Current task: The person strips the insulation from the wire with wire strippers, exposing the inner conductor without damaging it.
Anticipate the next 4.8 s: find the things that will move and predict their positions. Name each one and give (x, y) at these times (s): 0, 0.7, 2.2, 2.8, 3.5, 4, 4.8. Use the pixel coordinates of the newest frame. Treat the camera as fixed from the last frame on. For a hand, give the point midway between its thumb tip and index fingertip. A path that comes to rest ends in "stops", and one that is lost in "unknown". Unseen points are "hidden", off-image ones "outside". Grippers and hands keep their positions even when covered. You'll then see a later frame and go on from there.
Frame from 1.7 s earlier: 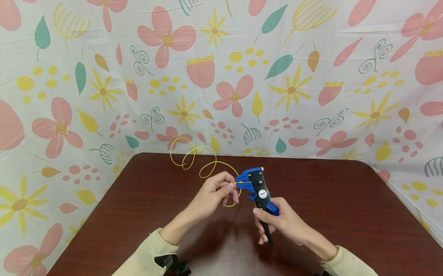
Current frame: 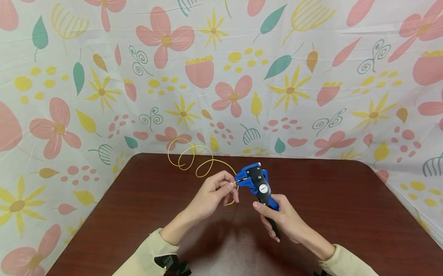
blue and black wire stripper: (263, 189) (263, 190) (264, 191) (263, 192) (264, 191) (264, 190) (280, 183)
left hand: (241, 186) (240, 185) (240, 186) (240, 186) (240, 185) (240, 185) (231, 183)
right hand: (265, 209) (264, 210) (264, 210) (262, 212) (264, 212) (265, 211) (279, 203)

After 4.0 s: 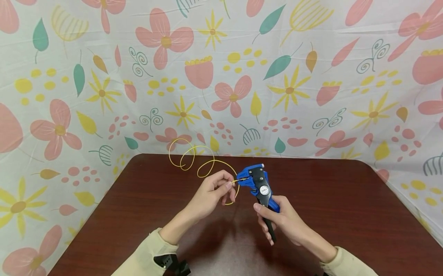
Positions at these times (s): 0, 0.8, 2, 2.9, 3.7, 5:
blue and black wire stripper: (264, 190) (279, 183) (288, 188) (291, 193) (290, 196) (293, 197)
coiled yellow wire: (214, 160) (210, 161) (210, 161) (209, 162) (209, 163) (205, 164)
left hand: (240, 185) (231, 183) (235, 184) (238, 185) (246, 190) (259, 190)
right hand: (265, 211) (278, 203) (288, 207) (292, 209) (292, 213) (296, 210)

